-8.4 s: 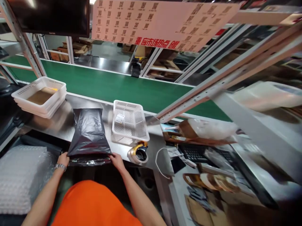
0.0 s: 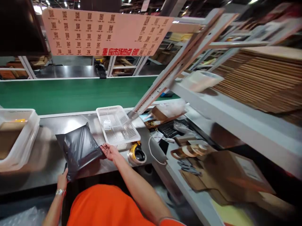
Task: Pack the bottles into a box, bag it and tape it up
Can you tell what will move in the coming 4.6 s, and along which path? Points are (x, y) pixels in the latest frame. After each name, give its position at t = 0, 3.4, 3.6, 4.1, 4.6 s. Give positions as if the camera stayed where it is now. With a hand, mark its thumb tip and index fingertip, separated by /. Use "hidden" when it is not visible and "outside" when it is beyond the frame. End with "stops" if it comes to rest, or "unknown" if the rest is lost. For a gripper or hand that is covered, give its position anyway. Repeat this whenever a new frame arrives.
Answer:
black plastic mailer bag package: (80, 151) (108, 149) stops
yellow tape dispenser with tape roll: (137, 154) (117, 128) (105, 127) (110, 133) (109, 132)
left hand: (72, 169)/(71, 171) (101, 116)/(103, 121) (87, 121)/(89, 125) (85, 147)/(83, 146) (149, 167)/(154, 159)

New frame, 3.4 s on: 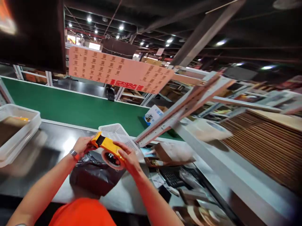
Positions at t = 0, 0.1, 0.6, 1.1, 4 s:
black plastic mailer bag package: (96, 174) (96, 174) (95, 172) (96, 172) (94, 150)
yellow tape dispenser with tape roll: (109, 153) (97, 147) (100, 155) (102, 155) (110, 206)
left hand: (96, 135)/(97, 141) (82, 136)/(83, 140) (73, 163)/(72, 161) (135, 213)/(143, 204) (99, 151)/(98, 143)
right hand: (116, 150)/(111, 143) (98, 152)/(97, 139) (101, 156)/(96, 150) (100, 156)/(97, 148) (112, 200)/(104, 192)

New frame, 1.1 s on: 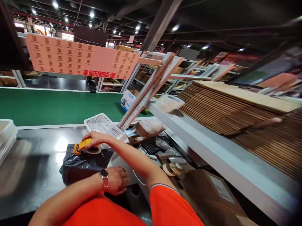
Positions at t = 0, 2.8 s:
black plastic mailer bag package: (85, 165) (80, 145)
yellow tape dispenser with tape roll: (88, 148) (101, 191)
left hand: (124, 188)/(129, 178) (88, 144)/(85, 137)
right hand: (86, 148)/(83, 142) (105, 184)/(98, 179)

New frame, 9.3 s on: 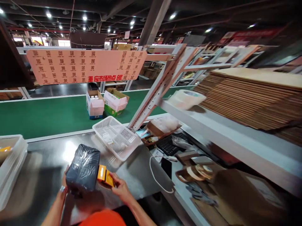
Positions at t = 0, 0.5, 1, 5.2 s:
black plastic mailer bag package: hidden hidden (83, 161) (94, 186)
yellow tape dispenser with tape roll: hidden (98, 162) (98, 163) (143, 169)
white shipping label: (107, 137) (107, 137) (107, 137) (124, 176)

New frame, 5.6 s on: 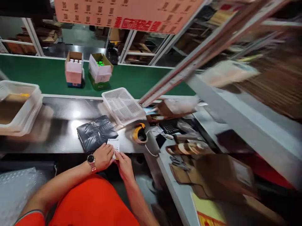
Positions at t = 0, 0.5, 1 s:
white shipping label: (113, 148) (123, 161) (151, 178)
left hand: (114, 160)/(115, 150) (121, 167)/(126, 162) (145, 187)/(150, 185)
right hand: (115, 151)/(112, 150) (126, 166)/(121, 163) (153, 186)/(146, 181)

